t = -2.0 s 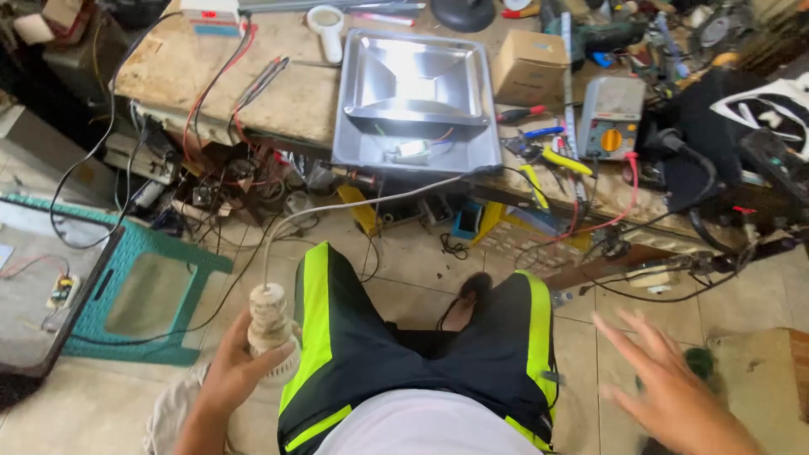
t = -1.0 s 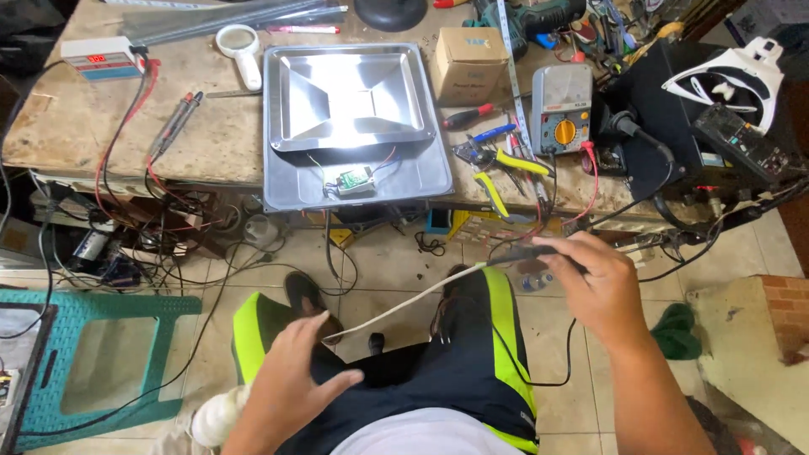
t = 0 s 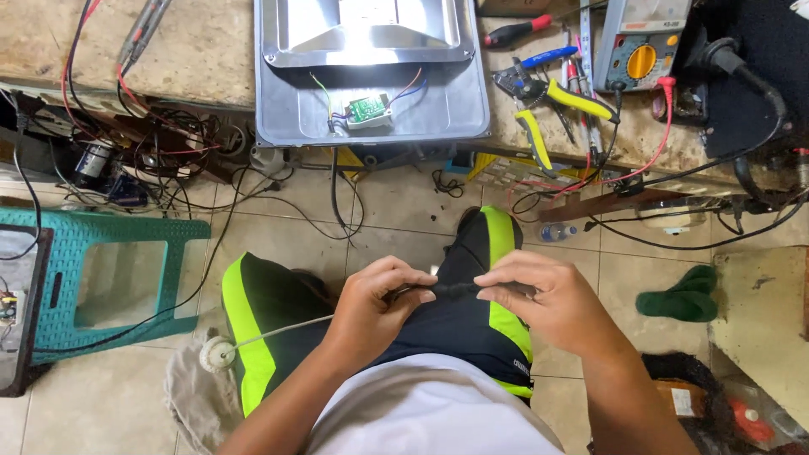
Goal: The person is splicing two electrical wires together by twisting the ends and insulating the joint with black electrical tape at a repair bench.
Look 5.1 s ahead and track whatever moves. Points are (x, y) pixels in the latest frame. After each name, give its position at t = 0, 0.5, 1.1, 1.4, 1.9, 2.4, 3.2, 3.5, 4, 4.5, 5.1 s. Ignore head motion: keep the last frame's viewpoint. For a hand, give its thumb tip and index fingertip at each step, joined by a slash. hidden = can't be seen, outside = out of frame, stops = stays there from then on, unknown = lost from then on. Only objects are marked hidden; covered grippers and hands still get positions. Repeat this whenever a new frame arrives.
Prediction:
white light bulb with socket and white cord: (217, 354) (221, 350) (212, 337) (207, 328) (209, 325) (208, 331) (210, 338) stops
thin black power cable: (508, 289) (482, 270) (478, 261) (470, 258) (461, 263) (452, 267) (460, 307) (460, 288) (456, 277) (457, 300) (456, 278)
black electrical tape: (453, 291) (441, 275) (443, 264) (434, 261) (428, 267) (422, 271) (423, 295) (415, 276) (419, 271) (423, 292) (424, 275)
left hand: (427, 289)/(432, 279) (417, 277)/(424, 289) (423, 276)/(427, 263) (414, 264)/(422, 259) (422, 279)/(422, 258) (421, 283)/(418, 264) (422, 291)/(430, 288) (418, 282)/(419, 270) (416, 275)/(418, 264) (429, 293)/(433, 291) (417, 275)/(420, 269)
right hand: (482, 289)/(472, 283) (468, 268)/(459, 266) (472, 253)/(460, 264) (465, 247)/(453, 261) (448, 264)/(441, 263) (443, 268)/(439, 268) (432, 293)/(429, 314) (449, 242)/(423, 266) (442, 284)/(430, 280) (439, 279)/(437, 284) (442, 286)/(436, 275)

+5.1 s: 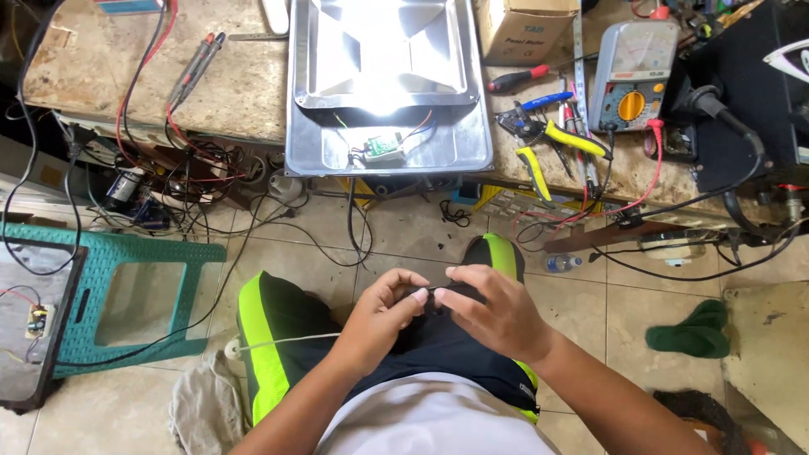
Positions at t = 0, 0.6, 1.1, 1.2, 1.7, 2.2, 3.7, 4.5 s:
white light bulb with socket and white cord: (234, 350) (233, 350) (227, 350) (228, 348) (222, 350) (233, 344) (236, 333) (241, 331)
thin black power cable: (460, 297) (456, 304) (467, 303) (465, 299) (472, 288) (479, 290) (482, 282) (492, 302)
black electrical tape: (430, 294) (430, 301) (445, 301) (443, 297) (445, 282) (450, 288) (454, 284) (461, 287)
left hand: (423, 295)/(426, 289) (426, 304)/(429, 294) (434, 308)/(438, 288) (434, 306)/(438, 285) (422, 294)/(423, 278) (431, 299)/(434, 287) (445, 306)/(442, 285) (423, 290)/(431, 295)
right hand: (447, 305)/(441, 294) (443, 316)/(435, 313) (450, 299)/(446, 291) (449, 296)/(445, 286) (449, 275)/(446, 277) (457, 280)/(451, 277) (470, 277)/(465, 277) (497, 269)/(481, 263)

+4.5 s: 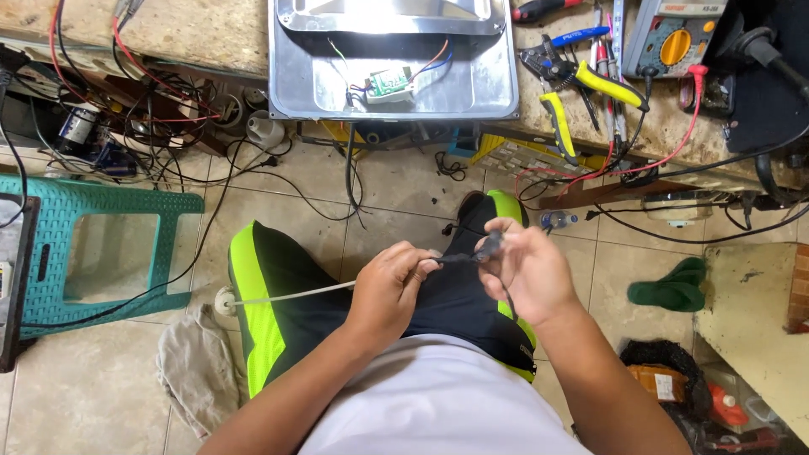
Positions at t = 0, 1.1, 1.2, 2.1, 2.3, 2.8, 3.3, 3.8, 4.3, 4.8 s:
thin black power cable: (502, 268) (505, 241) (505, 241) (480, 218) (477, 215) (473, 221) (475, 225) (476, 225) (487, 228) (488, 225)
black electrical tape: (470, 253) (459, 255) (459, 255) (447, 254) (445, 255) (442, 258) (445, 262) (445, 268) (445, 269) (447, 257)
left hand: (431, 256)/(437, 261) (427, 263)/(424, 261) (427, 263)/(423, 263) (432, 264)/(437, 257) (430, 262)/(440, 259) (428, 263)/(441, 263) (430, 271)/(440, 268) (431, 275)/(441, 270) (428, 277)/(436, 268) (427, 267)/(435, 263)
right hand: (509, 234)/(491, 226) (513, 239)/(512, 238) (513, 236)/(510, 236) (459, 257)/(455, 254) (455, 257)/(450, 254) (453, 258)/(452, 258) (463, 253)/(451, 257) (456, 263)/(449, 263) (464, 282)/(461, 277) (457, 277)/(449, 278)

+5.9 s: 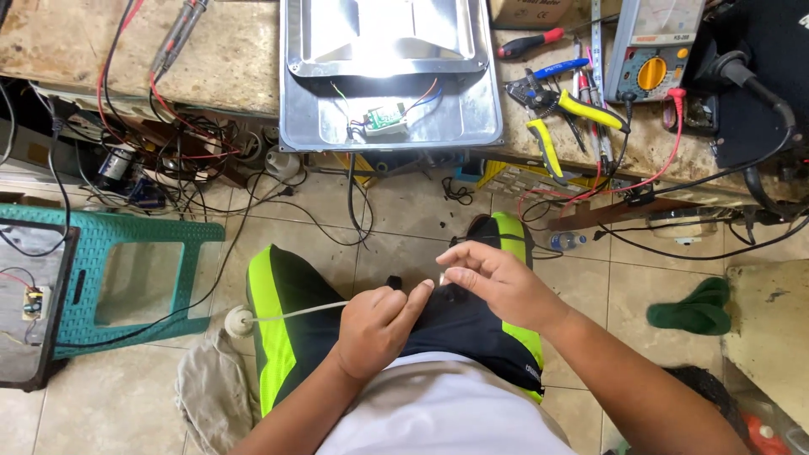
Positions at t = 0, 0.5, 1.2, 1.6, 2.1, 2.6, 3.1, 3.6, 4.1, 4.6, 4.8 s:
white light bulb with socket and white cord: (240, 321) (246, 322) (244, 322) (243, 325) (238, 321) (242, 324) (247, 319) (256, 315) (267, 322) (273, 326) (266, 329)
thin black power cable: (496, 236) (505, 255) (500, 266) (501, 255) (497, 238) (501, 233) (498, 224) (499, 220) (491, 229) (482, 260) (467, 259)
black electrical tape: (444, 289) (437, 318) (433, 335) (434, 315) (456, 290) (475, 302) (483, 297) (460, 278) (466, 269) (472, 280) (464, 278)
left hand: (412, 296)/(427, 283) (422, 303)/(431, 307) (413, 315)/(422, 300) (426, 334)/(425, 308) (441, 300)/(440, 302) (480, 293)/(473, 311) (472, 274)/(472, 278) (463, 284)/(462, 254) (458, 282)/(457, 276) (456, 287)/(462, 281) (460, 302)/(464, 298)
right hand: (451, 274)/(440, 265) (438, 305)/(434, 317) (433, 329)/(411, 353) (444, 307)/(447, 314) (482, 302)/(474, 291) (496, 314)/(480, 305) (510, 317)/(506, 311) (465, 292)/(472, 293) (478, 328)/(483, 265) (476, 242)/(444, 240) (462, 243)/(440, 251)

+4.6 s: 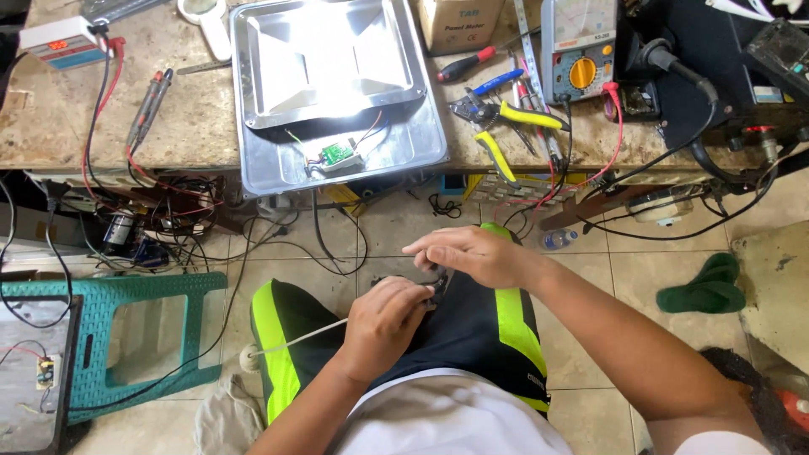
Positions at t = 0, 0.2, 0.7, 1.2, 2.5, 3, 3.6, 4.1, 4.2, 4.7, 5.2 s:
white light bulb with socket and white cord: (250, 359) (242, 363) (242, 363) (245, 366) (237, 360) (236, 356) (234, 354) (244, 367) (245, 368) (249, 365) (245, 359)
thin black power cable: (442, 269) (432, 270) (424, 266) (437, 293) (457, 242) (427, 247) (455, 244) (469, 243) (472, 243) (486, 266) (505, 275)
black electrical tape: (436, 289) (430, 288) (427, 299) (433, 303) (445, 280) (463, 297) (486, 284) (463, 282) (459, 278) (466, 275) (446, 260)
left hand: (424, 298)/(428, 292) (427, 312)/(430, 307) (426, 323)/(426, 319) (430, 332)/(430, 329) (446, 282)/(456, 261) (462, 263)/(454, 277) (460, 273)/(465, 283) (455, 291)/(463, 261) (454, 288)/(461, 260) (449, 273)/(460, 265) (453, 265)/(459, 267)
right hand: (431, 253)/(407, 255) (424, 255)/(407, 266) (429, 289)/(404, 253) (433, 285)/(399, 272) (454, 284)/(469, 308) (478, 303)/(507, 326) (518, 298)/(552, 312) (465, 287)/(483, 280) (463, 283)/(478, 277) (473, 272)/(481, 273) (507, 253)/(533, 282)

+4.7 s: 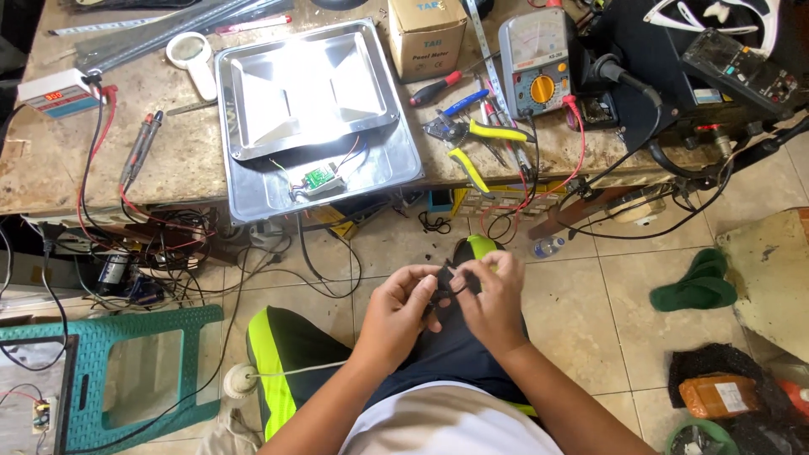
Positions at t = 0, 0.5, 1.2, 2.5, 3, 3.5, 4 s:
white light bulb with socket and white cord: (240, 380) (236, 376) (227, 372) (212, 363) (220, 366) (228, 365) (228, 370)
thin black power cable: (468, 272) (482, 277) (486, 308) (501, 285) (510, 287) (504, 309) (459, 306)
black electrical tape: (447, 281) (428, 267) (423, 262) (426, 295) (432, 306) (439, 310) (422, 311)
left hand: (429, 280)/(440, 271) (434, 271)/(441, 274) (417, 261)/(426, 265) (434, 298)/(411, 297) (430, 328)/(430, 334) (453, 329)/(451, 341) (450, 339)/(450, 345)
right hand: (456, 278)/(463, 279) (483, 256)/(510, 282) (511, 333)/(516, 316) (536, 288)/(544, 290) (551, 280)/(552, 282) (505, 329)/(494, 297) (425, 318)/(425, 308)

